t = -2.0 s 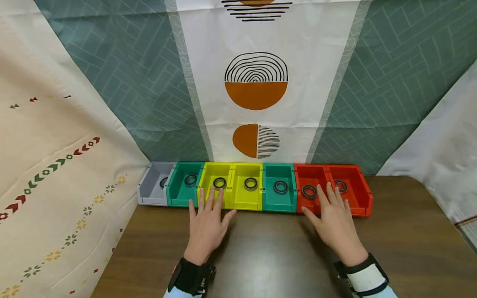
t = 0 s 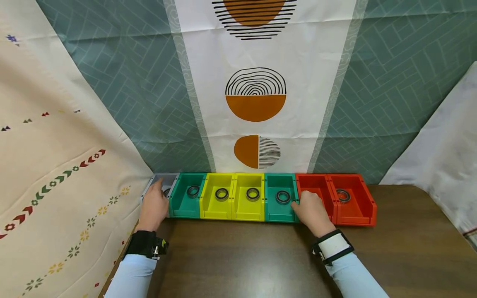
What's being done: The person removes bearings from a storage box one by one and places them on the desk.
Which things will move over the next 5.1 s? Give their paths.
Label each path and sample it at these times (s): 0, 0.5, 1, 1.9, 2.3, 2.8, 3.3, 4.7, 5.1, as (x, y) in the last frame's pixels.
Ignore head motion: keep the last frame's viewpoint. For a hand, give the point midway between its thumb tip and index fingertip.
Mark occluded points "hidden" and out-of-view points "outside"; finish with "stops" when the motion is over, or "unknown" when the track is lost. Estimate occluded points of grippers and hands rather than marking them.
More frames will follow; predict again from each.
black and silver ring bearing: (166, 193) (165, 196) (166, 196) (167, 191) (159, 184) (166, 187) (181, 192) (187, 230) (188, 233)
left hand: (159, 186) (164, 194) (165, 195) (163, 194) (158, 184) (167, 184) (184, 189) (189, 229) (189, 233)

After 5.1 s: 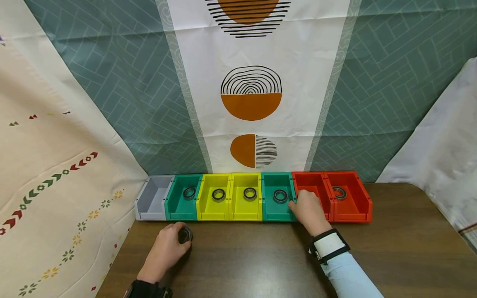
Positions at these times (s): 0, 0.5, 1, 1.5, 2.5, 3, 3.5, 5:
left hand: (185, 236) (187, 237) (185, 226) (184, 195) (192, 194) (192, 194) (190, 195) (181, 193)

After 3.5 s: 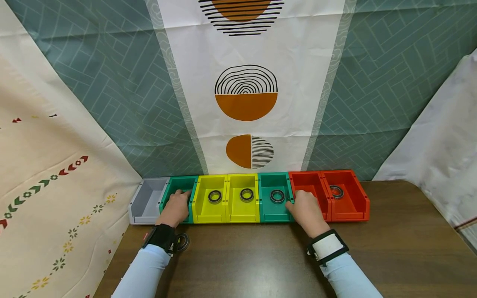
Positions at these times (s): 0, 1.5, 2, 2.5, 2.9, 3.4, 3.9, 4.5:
black and silver ring bearing: (183, 194) (177, 197) (183, 198) (187, 206) (189, 215) (201, 232) (205, 238) (204, 240)
left hand: (186, 197) (176, 196) (184, 195) (191, 203) (192, 212) (203, 231) (206, 239) (206, 242)

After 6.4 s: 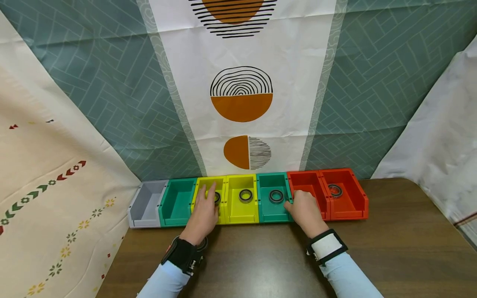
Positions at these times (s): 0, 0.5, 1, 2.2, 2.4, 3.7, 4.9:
black and silver ring bearing: (215, 198) (215, 198) (218, 200) (218, 204) (217, 205) (212, 208) (223, 229)
left hand: (214, 196) (216, 196) (217, 198) (215, 203) (213, 202) (217, 203) (228, 227)

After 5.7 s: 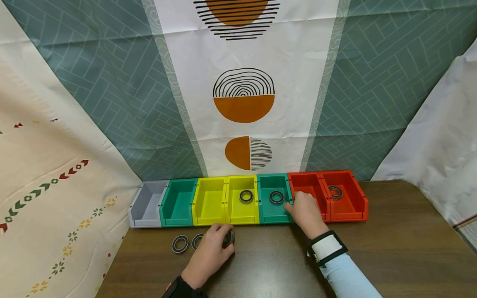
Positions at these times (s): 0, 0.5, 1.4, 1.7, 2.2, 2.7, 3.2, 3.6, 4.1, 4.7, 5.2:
black and silver ring bearing: (246, 196) (246, 196) (246, 196) (246, 196) (246, 196) (246, 196) (246, 196) (246, 196) (253, 200) (252, 200) (252, 205)
left hand: (231, 237) (230, 239) (228, 241) (230, 229) (239, 202) (244, 196) (249, 195) (251, 196) (252, 199) (251, 202) (248, 205)

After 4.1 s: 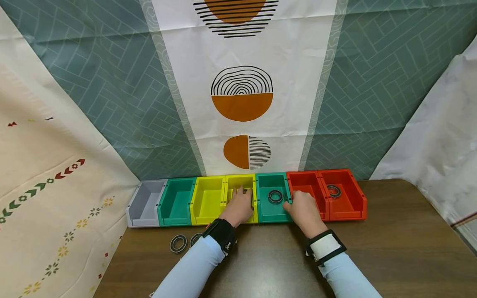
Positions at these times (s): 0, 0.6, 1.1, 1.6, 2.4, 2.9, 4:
black and silver ring bearing: (251, 199) (251, 199) (250, 204) (251, 203) (242, 190) (237, 194) (248, 220)
left hand: (250, 198) (250, 202) (247, 204) (248, 204) (243, 185) (241, 192) (253, 219)

